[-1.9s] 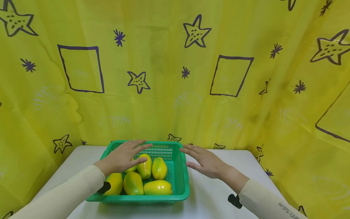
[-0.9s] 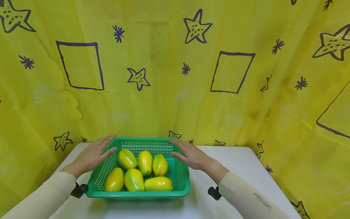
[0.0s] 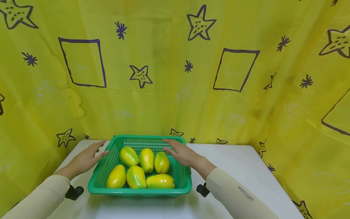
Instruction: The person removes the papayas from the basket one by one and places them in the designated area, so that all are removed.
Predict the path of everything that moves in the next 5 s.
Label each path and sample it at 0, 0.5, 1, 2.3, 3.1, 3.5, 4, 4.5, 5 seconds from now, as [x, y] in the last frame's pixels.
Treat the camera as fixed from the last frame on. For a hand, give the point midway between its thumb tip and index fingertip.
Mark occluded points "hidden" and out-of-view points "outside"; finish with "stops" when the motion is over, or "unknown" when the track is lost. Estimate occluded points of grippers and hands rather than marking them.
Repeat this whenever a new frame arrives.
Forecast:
left hand: [109, 147] [108, 150] [108, 153] stops
right hand: [165, 144] [164, 146] [165, 149] [162, 156] [162, 159] stops

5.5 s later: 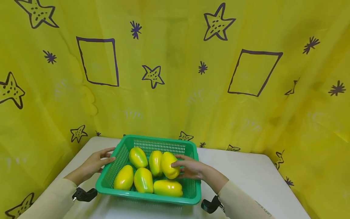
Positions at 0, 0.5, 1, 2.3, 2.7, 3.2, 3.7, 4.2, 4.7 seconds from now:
yellow-green papaya: [170, 165] [174, 166] [177, 165] [184, 163] [187, 163] [194, 162] [200, 162] [207, 163] [213, 165]
right hand: [174, 161] [179, 162] [182, 160] [188, 159] [192, 159] [199, 158] [205, 158] [213, 160] [218, 164]

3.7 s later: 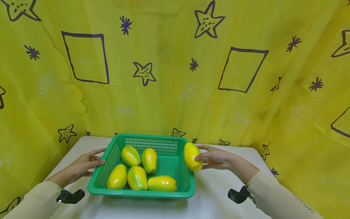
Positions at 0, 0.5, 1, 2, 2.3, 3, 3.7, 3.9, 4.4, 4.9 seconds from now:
yellow-green papaya: [193, 157] [200, 158] [205, 160] [207, 163] [208, 164] [208, 166] [208, 165] [208, 165] [210, 166] [212, 166]
right hand: [197, 153] [205, 155] [210, 158] [212, 162] [213, 163] [212, 164] [213, 164] [213, 164] [214, 164] [217, 163]

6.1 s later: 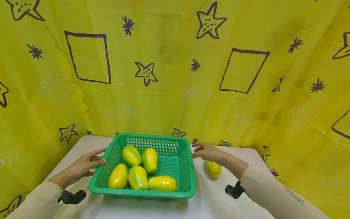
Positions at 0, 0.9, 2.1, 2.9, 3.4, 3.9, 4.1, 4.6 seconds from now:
yellow-green papaya: [162, 184] [162, 184] [162, 184] [163, 184] [163, 183] [163, 179] [163, 177] [165, 174]
right hand: [194, 153] [171, 165] [165, 178] [164, 181] [164, 181] [165, 175] [166, 173] [167, 171]

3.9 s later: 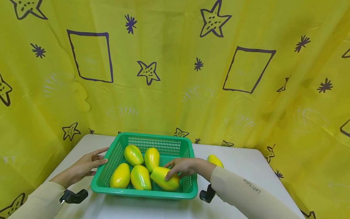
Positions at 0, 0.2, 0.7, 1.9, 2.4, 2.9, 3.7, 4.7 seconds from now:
yellow-green papaya: [165, 179] [165, 178] [167, 174] [180, 173] [188, 169] [199, 166] [218, 158] [232, 159]
right hand: [167, 176] [167, 174] [169, 171] [183, 169] [190, 165] [202, 163] [222, 154] [237, 157]

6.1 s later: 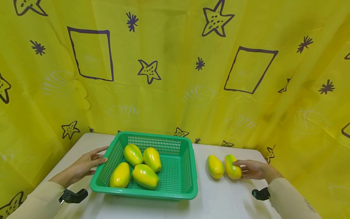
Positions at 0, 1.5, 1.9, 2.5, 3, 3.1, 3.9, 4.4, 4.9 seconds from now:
right hand: [239, 165] [234, 151] [210, 135] [174, 127] [158, 140] [157, 142] [154, 153] stops

